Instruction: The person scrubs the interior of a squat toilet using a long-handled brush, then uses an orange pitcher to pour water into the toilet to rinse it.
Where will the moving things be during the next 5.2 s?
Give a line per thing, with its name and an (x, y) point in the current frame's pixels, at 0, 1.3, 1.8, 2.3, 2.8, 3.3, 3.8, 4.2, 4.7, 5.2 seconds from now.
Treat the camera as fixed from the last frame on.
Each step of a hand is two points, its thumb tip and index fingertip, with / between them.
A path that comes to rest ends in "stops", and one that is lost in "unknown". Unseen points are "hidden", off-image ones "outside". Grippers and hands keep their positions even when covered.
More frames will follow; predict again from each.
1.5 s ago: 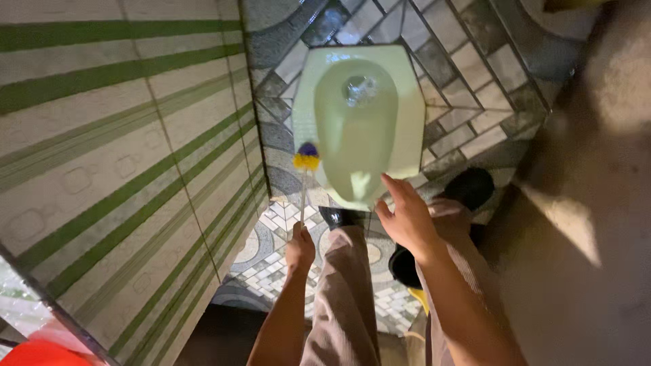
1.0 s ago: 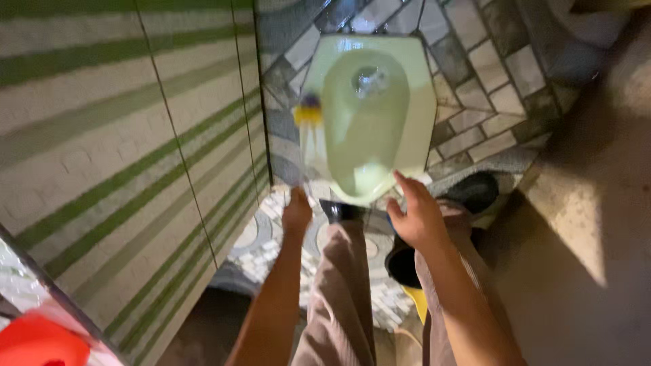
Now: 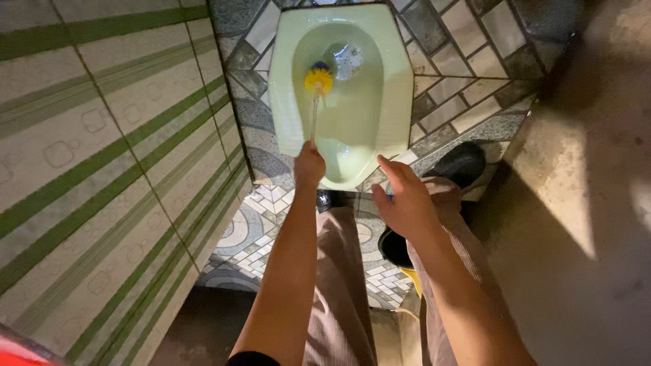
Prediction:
yellow and purple toilet brush: (318, 87) (362, 113) (362, 91) (359, 127) (331, 155) (320, 163) (278, 75) (282, 90) (286, 115) (349, 136)
left hand: (314, 152)/(312, 145) (357, 179)/(356, 176) (366, 158)/(368, 158) (339, 178)/(351, 179) (300, 207)/(305, 201) (295, 211)/(300, 207) (287, 200)/(294, 197) (289, 194)/(294, 187) (302, 181)/(307, 175) (310, 184)/(315, 179)
right hand: (375, 187)/(381, 157) (380, 185)/(388, 153) (381, 186)/(387, 159) (357, 187)/(352, 197) (350, 211)/(354, 195) (342, 218)/(342, 205) (326, 150)/(327, 128) (337, 151)/(337, 131) (350, 174)/(351, 147) (359, 197)/(363, 180)

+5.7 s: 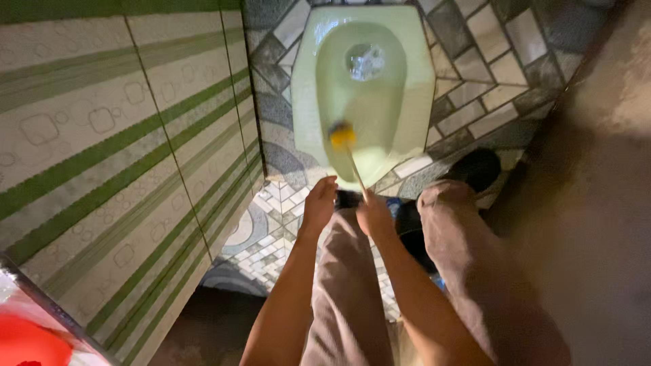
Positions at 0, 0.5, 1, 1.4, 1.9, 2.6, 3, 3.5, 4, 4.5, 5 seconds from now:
yellow and purple toilet brush: (345, 142) (345, 136) (358, 140) (391, 108) (428, 119) (441, 89) (416, 56) (411, 63) (336, 144) (347, 96) (369, 111)
left hand: (332, 183)/(335, 178) (334, 193)/(337, 189) (323, 207)/(325, 201) (321, 212)/(323, 207) (315, 214)/(317, 208) (351, 200)/(352, 196) (358, 183)/(358, 178) (350, 180)/(351, 175) (327, 190)/(329, 185) (329, 196)/(330, 192) (336, 193)/(337, 189)
right hand: (363, 201)/(366, 188) (364, 198)/(364, 190) (361, 197)/(371, 177) (398, 177)/(405, 159) (411, 187)/(419, 171) (426, 169)/(438, 143) (419, 144)/(430, 125) (410, 154)/(419, 128) (365, 212)/(364, 189) (360, 147)/(359, 131) (379, 178)/(384, 158)

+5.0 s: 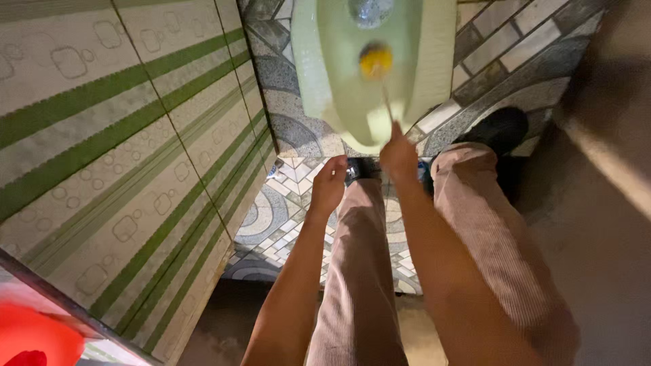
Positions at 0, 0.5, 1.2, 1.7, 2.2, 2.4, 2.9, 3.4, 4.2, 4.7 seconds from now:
yellow and purple toilet brush: (377, 69) (391, 117) (351, 121) (326, 144) (390, 164) (447, 122) (434, 77) (441, 95) outside (363, 3)
left hand: (342, 162)/(345, 158) (344, 169)/(345, 165) (341, 184)/(342, 177) (311, 203)/(312, 195) (318, 206)/(319, 200) (343, 203)/(343, 196) (373, 200)/(372, 190) (344, 197)/(342, 185) (323, 123)/(325, 114) (326, 106)/(328, 97)
right hand: (391, 144)/(397, 122) (402, 179)/(407, 158) (360, 186)/(360, 169) (337, 208)/(342, 186) (399, 235)/(408, 212) (441, 198)/(454, 175) (439, 159)/(451, 135) (439, 179)/(448, 157) (368, 104)/(374, 73) (353, 75)/(354, 61)

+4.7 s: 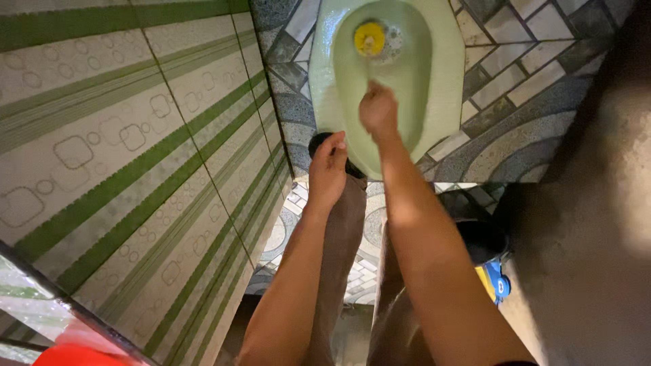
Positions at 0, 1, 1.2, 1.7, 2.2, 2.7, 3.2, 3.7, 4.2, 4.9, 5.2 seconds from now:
yellow and purple toilet brush: (369, 45) (404, 38) (363, 46) (363, 73) (406, 87) (392, 105) (372, 144) (311, 194) (280, 247) (238, 338) (252, 338)
orange plastic pitcher: (79, 357) (79, 357) (79, 357) (79, 357) (79, 357) (79, 357) (79, 357) (79, 357) (79, 357) outside (67, 238)
left hand: (343, 144)/(343, 134) (347, 127)/(341, 114) (346, 130)/(338, 117) (350, 130)/(342, 115) (345, 137)/(338, 124) (346, 141)/(339, 127) (361, 186)/(352, 173) (347, 253)/(339, 233) (301, 299)/(293, 283) outside/(250, 353) outside/(256, 353)
right hand: (362, 108)/(363, 95) (443, 98)/(440, 91) (371, 100)/(374, 94) (386, 127)/(388, 122) (436, 144)/(440, 141) (423, 162)/(423, 150) (391, 190)/(391, 189) (367, 280)/(362, 281) outside (71, 227)/(66, 207) (81, 265)/(92, 246)

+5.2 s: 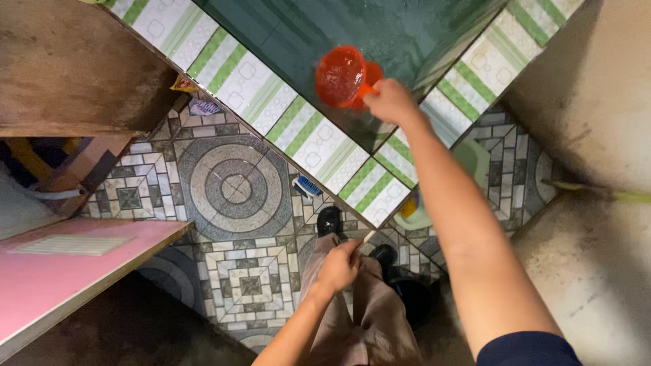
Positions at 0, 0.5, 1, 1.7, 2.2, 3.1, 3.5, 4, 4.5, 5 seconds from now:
yellow and purple toilet brush: (405, 209) (398, 199) (403, 195) (386, 202) (406, 204) (439, 183) (436, 177) (281, 206) (328, 192) (459, 214)
orange plastic pitcher: (346, 78) (438, 83) (493, 190) (446, 226) (473, 236) (562, 235) (564, 145) (410, 76) (388, 90) (542, 168)
left hand: (355, 254)/(361, 236) (364, 247)/(366, 234) (382, 234)/(379, 226) (375, 239)/(371, 230) (394, 242)/(388, 233) (414, 234)/(411, 218) (393, 256)/(395, 229) (311, 291)/(296, 271) (329, 294)/(321, 266) (418, 285)/(422, 261)
right hand: (367, 95)/(374, 95) (433, 133)/(435, 139) (479, 229)/(480, 232) (433, 251)/(441, 247) (457, 267)/(462, 265) (522, 254)/(539, 251) (531, 193)/(531, 183) (409, 121)/(412, 121) (412, 136)/(417, 143) (532, 234)/(537, 235)

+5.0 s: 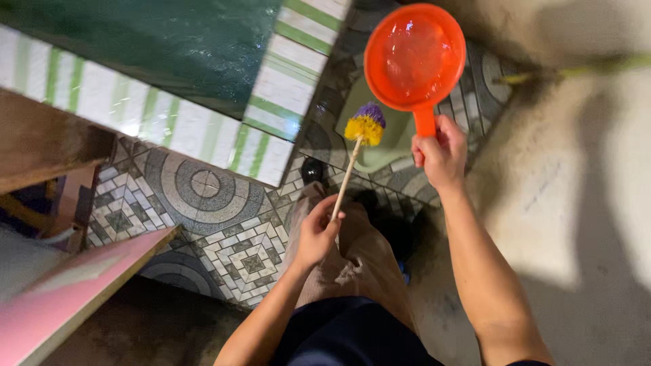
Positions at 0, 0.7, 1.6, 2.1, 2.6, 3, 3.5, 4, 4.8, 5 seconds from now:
yellow and purple toilet brush: (361, 138) (392, 151) (388, 128) (385, 112) (398, 83) (428, 79) (399, 87) (354, 140) (357, 153) (362, 147)
orange plastic pitcher: (415, 60) (441, 170) (437, 145) (434, 121) (469, 66) (485, 60) (500, 67) outside (309, 38) (385, 66)
left hand: (337, 221)/(336, 197) (378, 191)/(375, 182) (380, 165)/(376, 154) (380, 144)/(378, 137) (402, 113)/(398, 109) (429, 114)/(423, 108) (393, 140)/(391, 122) (357, 195)/(349, 180) (357, 208)/(351, 192) (361, 199)/(357, 185)
right hand: (420, 137)/(425, 136) (440, 206)/(445, 207) (429, 180)/(436, 179) (428, 164)/(435, 159) (457, 116)/(464, 108) (479, 108)/(485, 103) (484, 118)/(491, 109) (317, 55)/(309, 34) (355, 104)/(349, 98) (402, 137)/(407, 138)

